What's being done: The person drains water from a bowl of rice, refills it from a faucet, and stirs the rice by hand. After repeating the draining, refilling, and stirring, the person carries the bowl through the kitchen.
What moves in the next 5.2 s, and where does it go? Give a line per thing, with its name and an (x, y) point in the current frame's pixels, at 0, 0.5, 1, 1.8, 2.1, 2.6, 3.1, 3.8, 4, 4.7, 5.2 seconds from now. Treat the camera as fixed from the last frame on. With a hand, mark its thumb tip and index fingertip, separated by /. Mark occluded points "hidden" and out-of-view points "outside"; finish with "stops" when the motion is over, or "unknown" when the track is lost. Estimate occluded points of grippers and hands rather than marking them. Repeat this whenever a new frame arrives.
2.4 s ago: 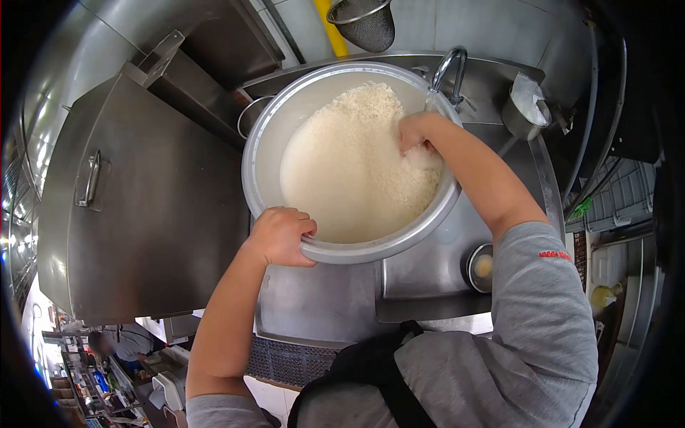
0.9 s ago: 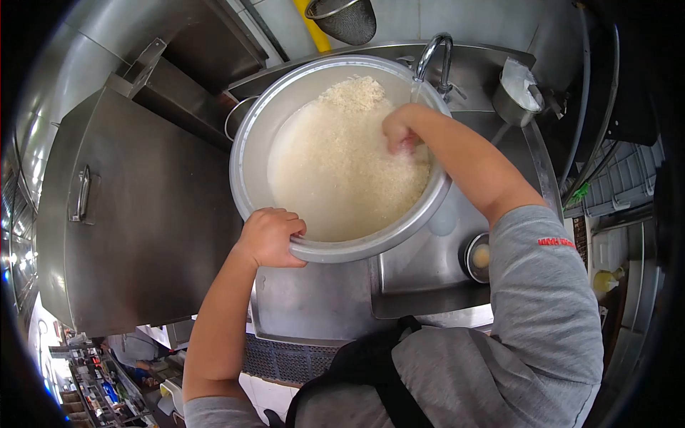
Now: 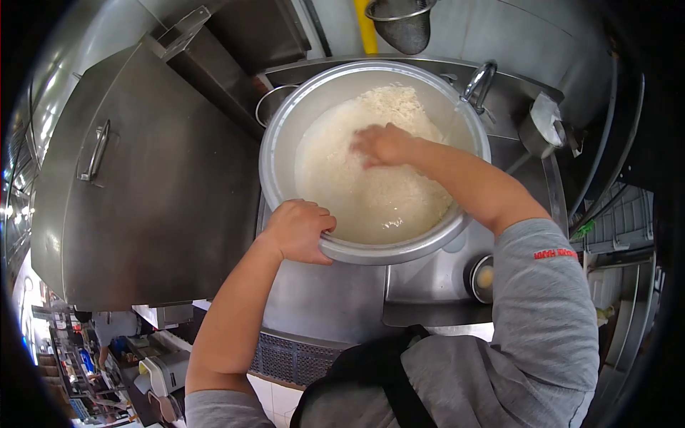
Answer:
right hand: (366, 161)/(355, 142) (362, 108)/(365, 105) (425, 146)/(418, 130) (388, 155)/(370, 129) (350, 195)/(327, 186) (382, 130)/(393, 119) (406, 106)/(409, 106) (380, 167)/(370, 147) (356, 211)/(339, 196) (333, 191)/(312, 182) (367, 219)/(343, 204)

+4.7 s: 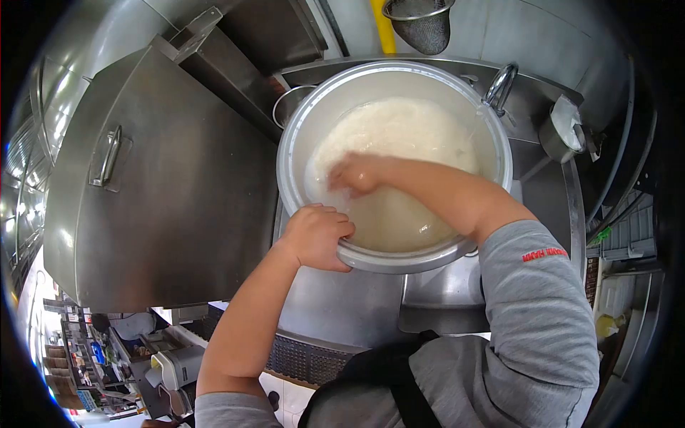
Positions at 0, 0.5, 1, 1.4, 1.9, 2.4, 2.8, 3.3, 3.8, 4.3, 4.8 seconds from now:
right hand: (352, 196)/(331, 186) (387, 225)/(363, 210) (419, 239)/(385, 222) (426, 239)/(412, 211) (459, 137)/(457, 136) (451, 148)/(450, 143) (454, 148)/(452, 144) (425, 200)/(396, 177) (357, 172)/(345, 153) (377, 212)/(353, 200) (403, 229)/(377, 217)

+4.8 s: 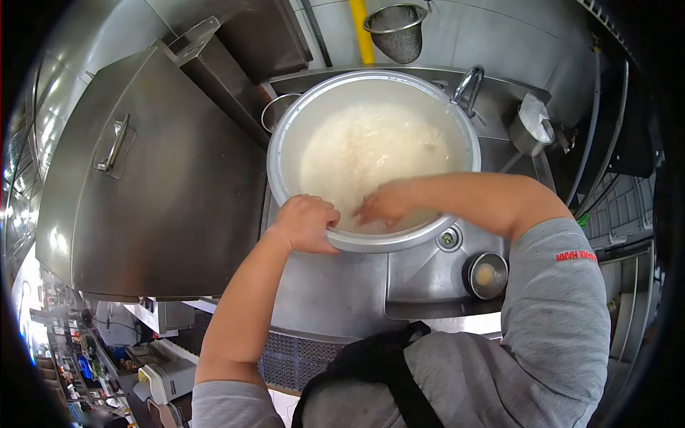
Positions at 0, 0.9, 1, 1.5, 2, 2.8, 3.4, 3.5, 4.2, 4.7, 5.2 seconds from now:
right hand: (384, 220)/(360, 211) (435, 145)/(434, 140) (422, 162)/(423, 159) (390, 153)/(394, 133) (363, 150)/(361, 130) (390, 187)/(377, 165) (424, 221)/(422, 216) (411, 232)/(414, 225) (332, 141)/(363, 148) (339, 154)/(363, 150) (482, 120)/(488, 117)

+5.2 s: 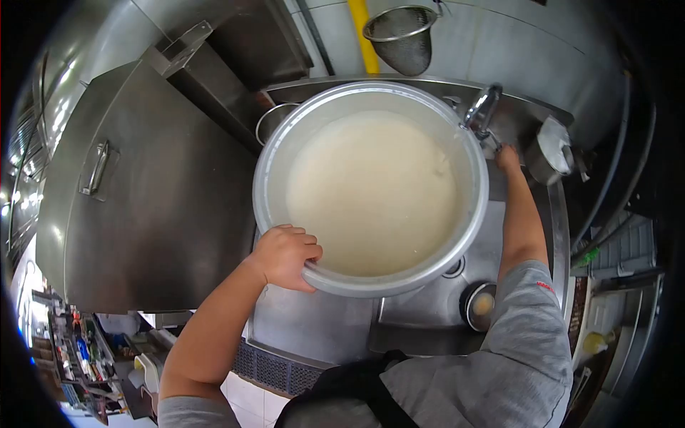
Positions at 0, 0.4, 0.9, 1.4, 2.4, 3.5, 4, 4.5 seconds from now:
large metal rice bowl: (370, 188) (370, 188) (366, 189) (356, 228) (346, 359) (357, 396) stops
chrome faucet lever: (496, 141) (491, 128) stops
left hand: (309, 279)/(311, 258) (309, 280)/(310, 256) (313, 278)/(306, 259) (333, 318)/(329, 308) outside outside stops
right hand: (497, 141)/(504, 138) (493, 129)/(491, 126) (419, 338)/(423, 326) (441, 416)/(448, 412) (437, 404)/(446, 388) outside (317, 419)/(361, 391) (302, 414)/(317, 403)

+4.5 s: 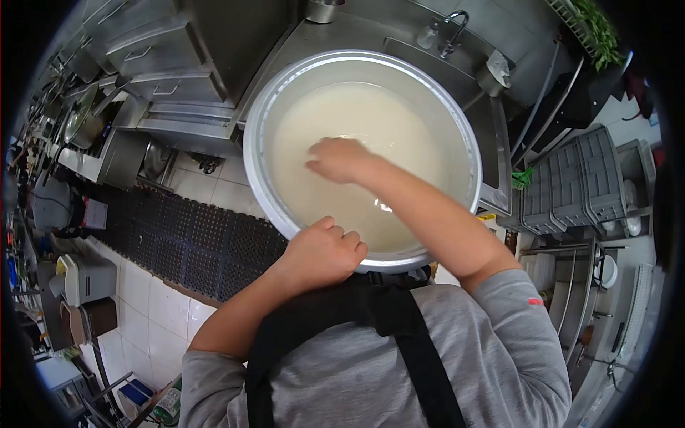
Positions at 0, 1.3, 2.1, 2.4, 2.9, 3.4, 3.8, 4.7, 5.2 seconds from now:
large metal rice bowl: (362, 160) (360, 155) (370, 139) (363, 130) (339, 114) (332, 120) stops
left hand: (340, 264)/(346, 250) (349, 263)/(350, 251) (318, 220)/(325, 204) (293, 198)/(300, 183) (239, 159)/(253, 142) (306, 74)/(299, 62) (371, 31)/(376, 33) (341, 59)/(344, 59) (416, 41)/(405, 27)
right hand: (307, 161)/(321, 159) (486, 72)/(480, 56) (423, 87)/(412, 84) (425, 82)/(415, 78) (409, 77)/(400, 78) (389, 68)/(377, 70) (387, 47)/(375, 38) (367, 64)/(354, 64) (435, 47)/(430, 47)

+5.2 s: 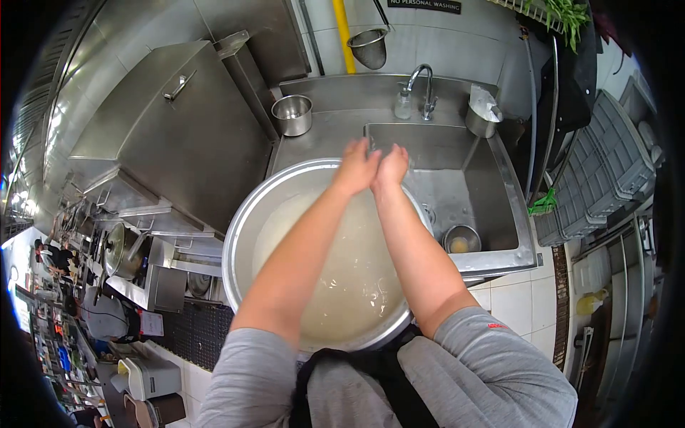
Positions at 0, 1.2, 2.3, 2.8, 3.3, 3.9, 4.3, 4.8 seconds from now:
large metal rice bowl: (326, 257) (332, 279) (337, 278) (335, 281) stops
left hand: (377, 150)/(363, 135) (238, 246)/(228, 235) (238, 252)/(228, 241) (238, 253)/(227, 243) (238, 253)/(227, 243) (238, 253)/(226, 243) (237, 254)/(229, 247) (237, 255)/(230, 250)
right hand: (400, 143)/(398, 140) (347, 197)/(361, 172) (264, 313)/(267, 297) (338, 251)/(368, 258) (343, 256)/(375, 260) (308, 335)/(339, 326) (265, 222)/(304, 228) (263, 231)/(302, 229)

